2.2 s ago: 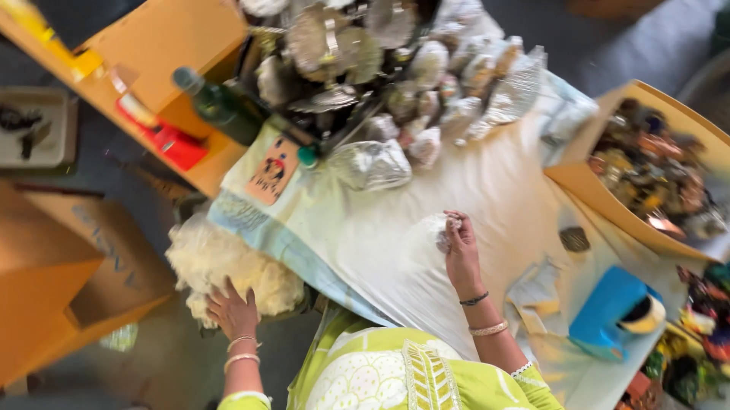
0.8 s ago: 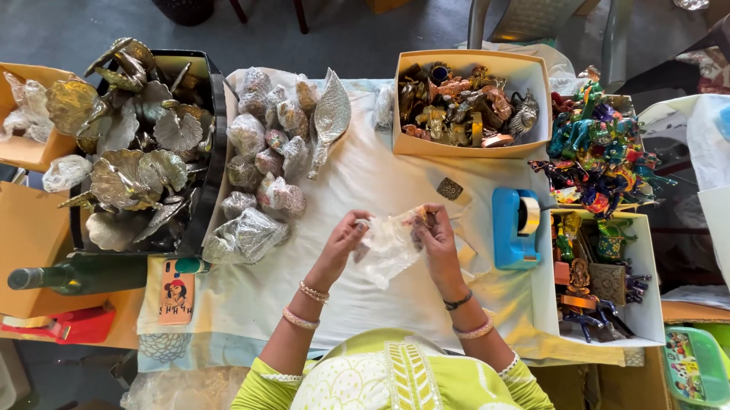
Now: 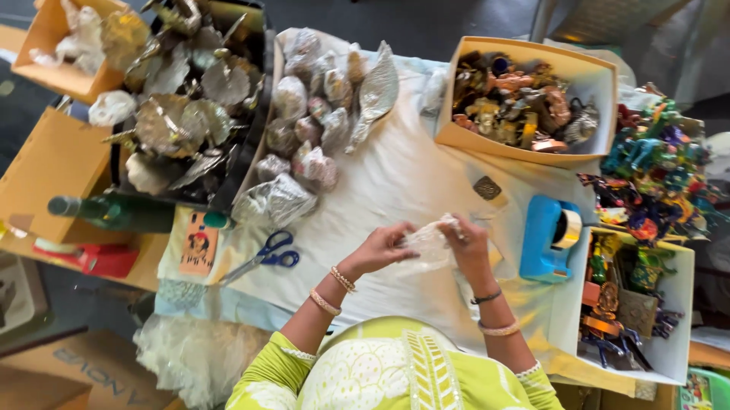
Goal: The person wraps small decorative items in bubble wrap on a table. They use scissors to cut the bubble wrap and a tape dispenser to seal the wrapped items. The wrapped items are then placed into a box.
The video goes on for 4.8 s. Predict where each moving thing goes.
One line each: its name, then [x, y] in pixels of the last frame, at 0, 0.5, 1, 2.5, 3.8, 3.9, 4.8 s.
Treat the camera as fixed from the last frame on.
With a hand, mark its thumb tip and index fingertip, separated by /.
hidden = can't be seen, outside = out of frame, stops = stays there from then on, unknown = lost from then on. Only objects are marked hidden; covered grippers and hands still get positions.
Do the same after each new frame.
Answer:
clear bubble wrap sheet: [428, 244] [395, 233] [385, 232] [389, 218] [399, 238] stops
blue-handled scissors: [265, 255] [265, 255] [265, 255] [265, 255] [285, 265] [301, 264] [487, 241]
left hand: [418, 253]/[419, 240] [360, 232]/[363, 235] [373, 241]/[378, 220] [367, 238]/[363, 209] [274, 278]/[270, 274] [287, 281]/[283, 272] [416, 257]/[428, 233]
right hand: [437, 228]/[439, 226] [427, 211]/[426, 216] [390, 231]/[394, 226] [403, 238]/[417, 225] [403, 255]/[400, 240] [403, 256]/[404, 243] [472, 271]/[470, 261]

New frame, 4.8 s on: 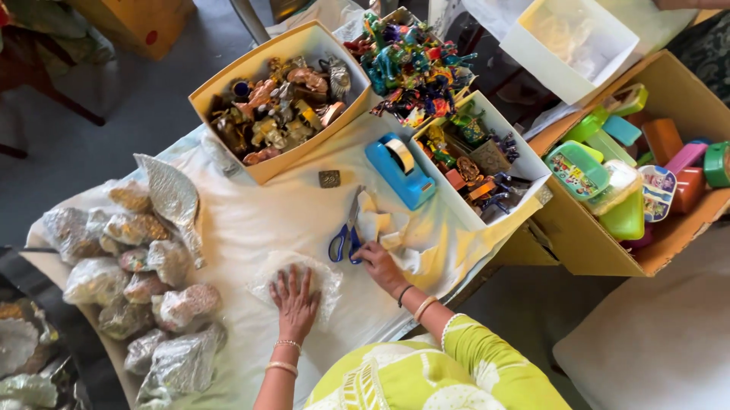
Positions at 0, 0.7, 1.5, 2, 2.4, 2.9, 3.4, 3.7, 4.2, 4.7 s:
embossed brown metal box: [489, 157] [489, 157] [496, 154] [305, 274] [298, 284] [305, 275] [315, 278] [305, 277] [290, 277] [290, 282]
white wiping cloth: [388, 231] [388, 231] [388, 231] [388, 231] [403, 252] [381, 220] [299, 250] [318, 251] [337, 294] [396, 229]
left hand: [319, 293]/[308, 267] [316, 295]/[300, 271] [290, 305]/[282, 291] [295, 281]/[294, 269] [281, 284]/[281, 273] [294, 276]/[283, 262] [305, 280]/[291, 261] [292, 278]/[279, 265] [275, 281]/[257, 270] [273, 288]/[264, 274]
right hand: [363, 260]/[354, 256] [451, 206]/[449, 200] [491, 163]/[508, 156] [321, 271]/[319, 260] [387, 256]/[385, 222] [376, 230]/[380, 218] [297, 247]/[299, 254] [322, 246]/[310, 250] [333, 265]/[330, 267] [352, 238]/[349, 223]

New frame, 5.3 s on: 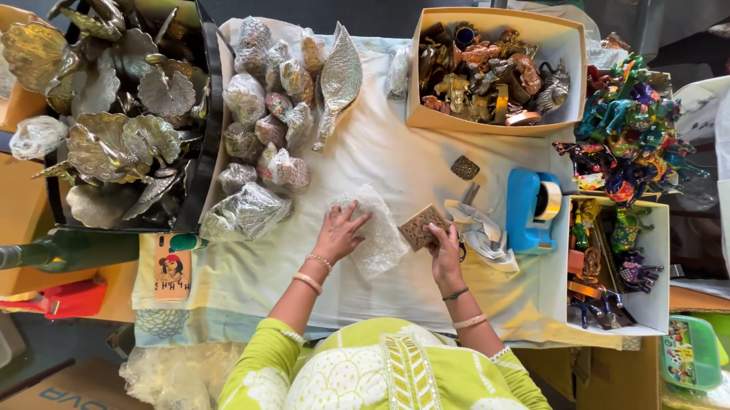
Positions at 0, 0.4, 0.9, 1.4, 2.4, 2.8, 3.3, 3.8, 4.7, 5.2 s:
clear bubble wrap sheet: [372, 231] [378, 212] [377, 209] [377, 216] [392, 211] [386, 211] [382, 209] [374, 203] [383, 202] [385, 205]
embossed brown metal box: [423, 227] [400, 215] [390, 216] [407, 214] [384, 217] stops
left hand: [362, 237]/[370, 210] [374, 227]/[362, 196] [365, 230]/[362, 199] [367, 232]/[365, 202] [371, 235]/[376, 201] [392, 245]/[380, 204] [389, 238]/[375, 198] [377, 232]/[374, 198] [378, 215]/[379, 209] [392, 237]/[389, 217]
right hand: [431, 228]/[436, 220] [411, 225]/[419, 215] [397, 219]/[409, 208] [401, 218]/[417, 204] [419, 205]/[425, 201] [420, 203]/[427, 205] [413, 207]/[419, 209] [378, 222]/[384, 208] [381, 222]/[386, 204] [396, 205]/[403, 195]

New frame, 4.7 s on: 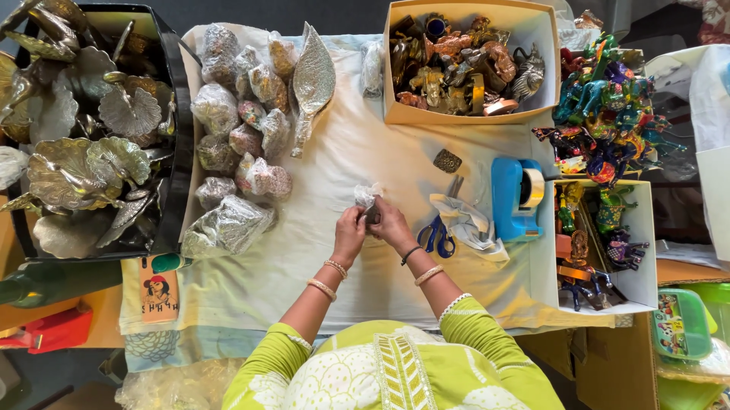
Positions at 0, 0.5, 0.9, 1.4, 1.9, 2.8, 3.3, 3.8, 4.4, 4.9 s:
left hand: [363, 217]/[364, 211] [379, 238]/[374, 218] [354, 240]/[359, 227] [362, 239]/[367, 234] [362, 246]/[366, 241] [358, 230]/[368, 214] [360, 229]/[365, 216] [358, 233]/[369, 209] [368, 249]/[370, 226] [367, 242]/[371, 234]
right hand: [366, 224]/[370, 205] [381, 205]/[386, 194] [375, 211]/[365, 200] [374, 240]/[363, 215] [374, 236]/[367, 218] [374, 209]/[368, 199] [370, 205]/[369, 201] [364, 197]/[372, 184] [380, 242]/[381, 218] [377, 237]/[380, 229]

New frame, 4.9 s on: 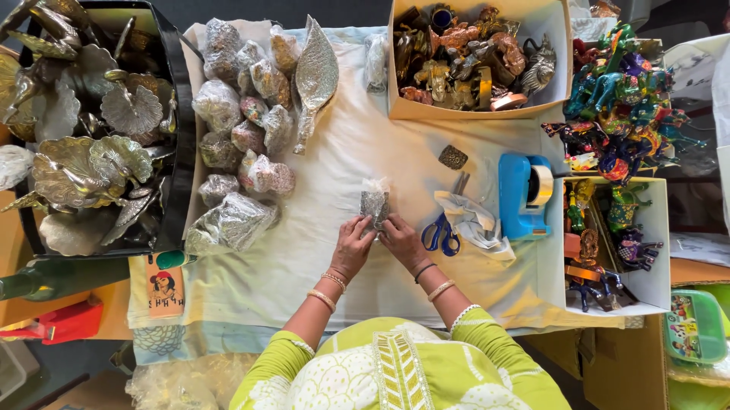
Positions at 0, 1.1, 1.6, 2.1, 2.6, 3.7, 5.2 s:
left hand: [370, 238]/[374, 230] [362, 256]/[370, 237] [370, 218]/[377, 194] [368, 217]/[379, 186] [369, 217]/[380, 185] [369, 220]/[380, 187] [368, 223]/[380, 191]
right hand: [380, 233]/[384, 225] [378, 217]/[376, 190] [380, 216]/[380, 189] [405, 222]/[410, 202] [547, 216]/[551, 211] [530, 236]/[530, 239] [383, 213]/[394, 198]

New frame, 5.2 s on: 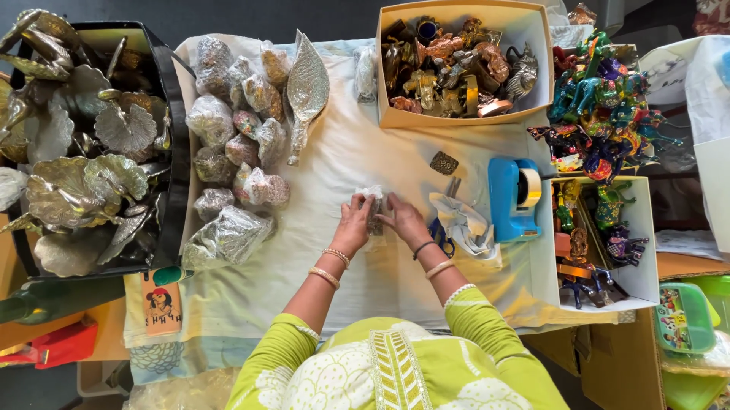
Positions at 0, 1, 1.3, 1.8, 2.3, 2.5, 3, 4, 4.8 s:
clear bubble wrap sheet: [372, 211] [369, 218] [369, 218] [370, 222] [370, 223] stops
left hand: [363, 228]/[374, 196] [360, 212]/[352, 195] [364, 201]/[359, 187] [363, 204]/[364, 200] [359, 204]/[363, 194] [361, 206]/[365, 191] [363, 206]/[366, 196] [364, 215]/[368, 205] [362, 222]/[371, 210]
right hand: [378, 218]/[388, 202] [389, 219]/[394, 208] [377, 200]/[382, 187] [376, 204]/[372, 200] [382, 201]/[379, 194] [378, 204]/[375, 195] [375, 207]/[373, 200] [377, 225]/[370, 212] [385, 223]/[375, 209]

